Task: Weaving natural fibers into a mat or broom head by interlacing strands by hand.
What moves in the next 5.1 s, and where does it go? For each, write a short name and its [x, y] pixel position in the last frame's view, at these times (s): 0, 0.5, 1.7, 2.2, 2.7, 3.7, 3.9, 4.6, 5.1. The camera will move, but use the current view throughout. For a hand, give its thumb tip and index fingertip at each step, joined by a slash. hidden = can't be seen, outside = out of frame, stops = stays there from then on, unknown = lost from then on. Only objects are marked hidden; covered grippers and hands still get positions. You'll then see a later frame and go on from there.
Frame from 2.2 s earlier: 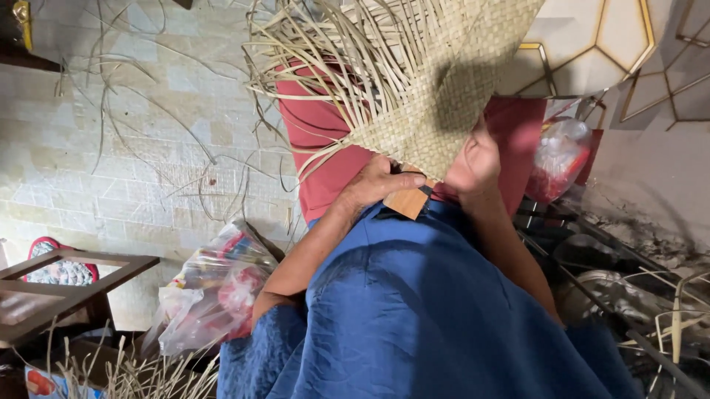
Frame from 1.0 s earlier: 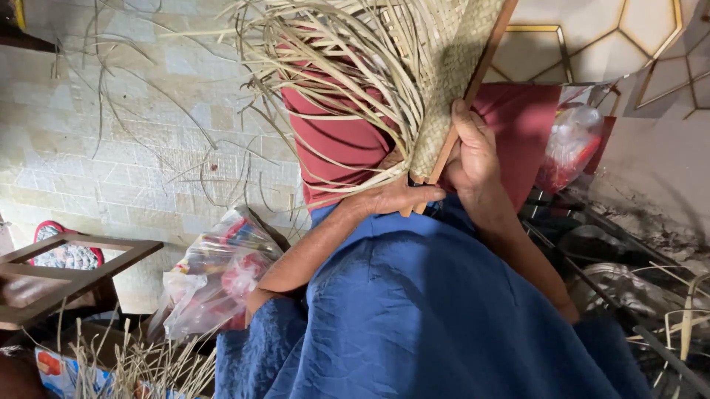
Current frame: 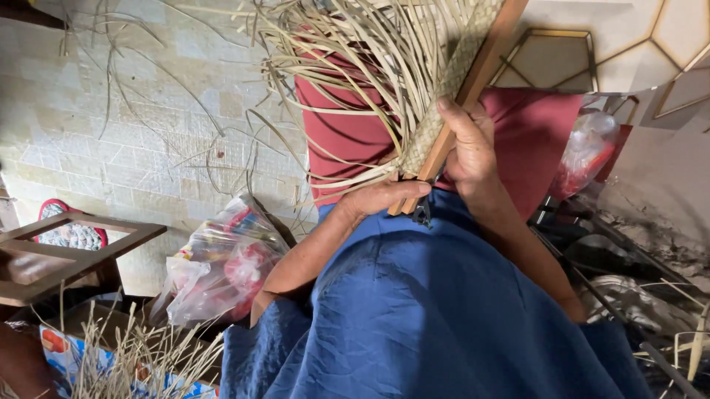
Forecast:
woven straw mat in a wooden clamp: [437, 80] [437, 81] [434, 77] [429, 67] [435, 66] [463, 59] [471, 64] [482, 77] [484, 79]
left hand: [420, 188]/[437, 189] [426, 187]/[435, 199] [420, 183]/[434, 178] [408, 178]/[418, 168] [418, 185]/[430, 181] [308, 119]/[321, 94] [191, 113]/[179, 118] [408, 154]/[415, 160] [397, 142]/[402, 150]
right hand: [436, 92]/[447, 94] [427, 91]/[446, 79] [475, 265]/[446, 242] unknown

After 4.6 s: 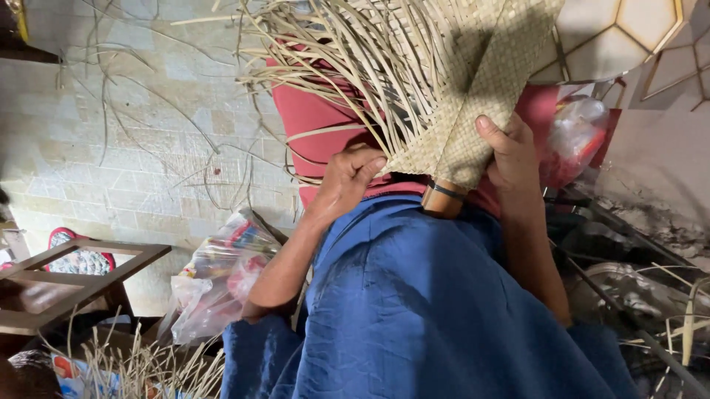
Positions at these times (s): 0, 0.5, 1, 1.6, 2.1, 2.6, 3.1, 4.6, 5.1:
left hand: [383, 160]/[391, 166] [372, 149]/[378, 157] [374, 171]/[369, 168] [371, 174]/[367, 173] [351, 184]/[344, 181] [290, 178]/[286, 157] [384, 156]/[382, 160] [394, 155]/[385, 167] [394, 152]/[390, 160]
right hand: [473, 112]/[482, 99] [472, 115]/[486, 103] [472, 89]/[482, 79] [477, 80]/[486, 80] [482, 81]/[489, 81] [479, 79]/[484, 77] [481, 82]/[485, 78] [402, 173]/[413, 178] [401, 143]/[400, 145]

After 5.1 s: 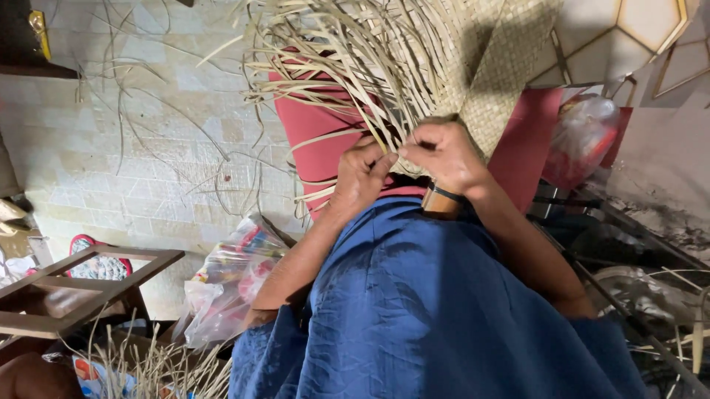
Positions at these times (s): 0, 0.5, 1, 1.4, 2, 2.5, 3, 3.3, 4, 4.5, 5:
left hand: [395, 156]/[392, 165] [409, 154]/[402, 157] [403, 148]/[402, 158] [412, 147]/[404, 152] [407, 142]/[408, 149] [421, 141]/[418, 135] [414, 142]/[405, 147] [411, 141]/[411, 140] [426, 137]/[425, 127] [423, 135]/[419, 128] [424, 135]/[416, 134]
right hand: [402, 147]/[400, 149] [431, 135]/[422, 128] [411, 154]/[416, 150] [442, 125]/[441, 123] [427, 156]/[426, 153] [444, 135]/[437, 127] [427, 120]/[423, 124] [435, 128]/[425, 125] [436, 131]/[434, 136] [434, 129]/[423, 128] [430, 143]/[438, 142]

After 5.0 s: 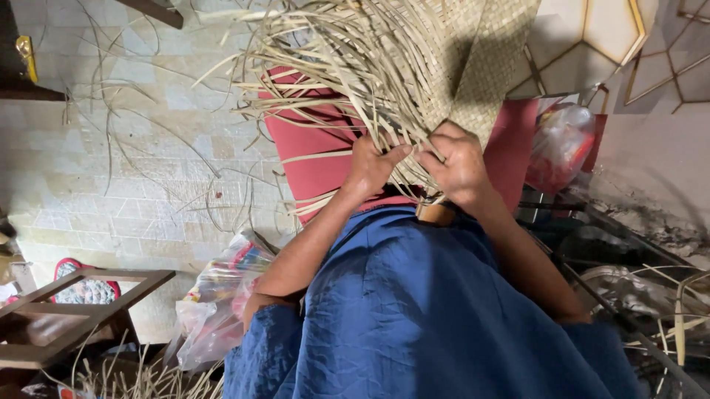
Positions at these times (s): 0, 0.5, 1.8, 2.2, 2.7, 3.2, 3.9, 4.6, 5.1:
left hand: [411, 145]/[403, 145] [412, 148]/[400, 161] [246, 3]/outside [370, 171]/[370, 176] [348, 185]/[348, 191] [303, 214]/[292, 224] [398, 147]/[398, 125] [405, 176]/[399, 152] [108, 173]/[99, 147]
right hand: [417, 153]/[424, 152] [470, 173]/[473, 172] [460, 153]/[463, 144] [463, 100]/[519, 65] [458, 97]/[521, 64] [457, 95]/[517, 66] [417, 134]/[411, 133] [413, 160]/[411, 155] [458, 89]/[462, 83]

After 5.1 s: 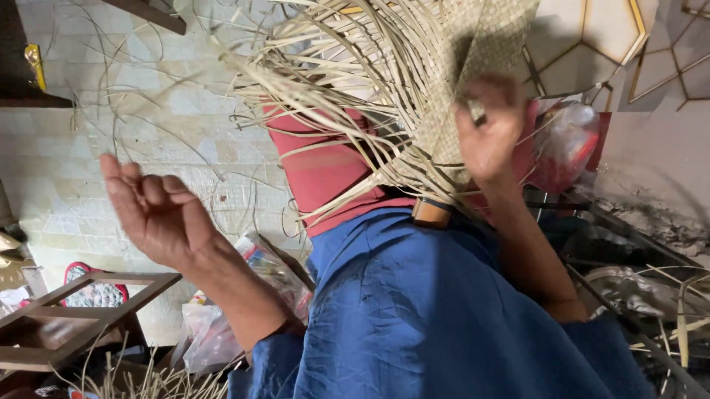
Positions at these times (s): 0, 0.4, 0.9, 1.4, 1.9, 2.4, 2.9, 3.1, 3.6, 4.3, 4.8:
left hand: [116, 183]/[107, 157] [313, 146]/[312, 136] [407, 141]/[394, 140] [384, 162]/[374, 171] [359, 170]/[355, 178] [366, 165]/[357, 178] [381, 154]/[374, 154] [385, 154]/[370, 159] [374, 154]/[375, 159] [366, 164]/[374, 166] [376, 164]/[379, 163]
right hand: [456, 95]/[460, 89] [468, 39]/[482, 18] [467, 66]/[481, 29] [466, 65]/[478, 30] [470, 65]/[479, 25] [467, 64]/[477, 29] [465, 65]/[477, 31] [466, 65]/[479, 29] [470, 65]/[481, 26] [475, 64]/[489, 27] [379, 144]/[380, 140]

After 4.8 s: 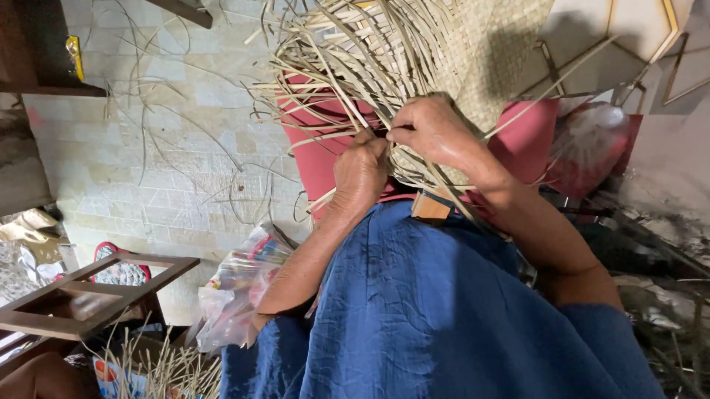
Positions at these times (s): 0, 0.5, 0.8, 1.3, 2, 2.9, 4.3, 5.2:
left hand: [386, 156]/[389, 155] [385, 153]/[390, 152] [392, 153]/[391, 153] [393, 152]/[391, 150] [392, 154]/[385, 157] [395, 142]/[386, 156] [402, 148]/[400, 145] [408, 139]/[398, 144]
right hand: [389, 136]/[390, 132] [406, 171]/[414, 184] [402, 155]/[401, 164] [404, 158]/[409, 159] [397, 128]/[394, 123] [413, 145]/[415, 137] [404, 128]/[404, 115] [423, 142]/[438, 141]

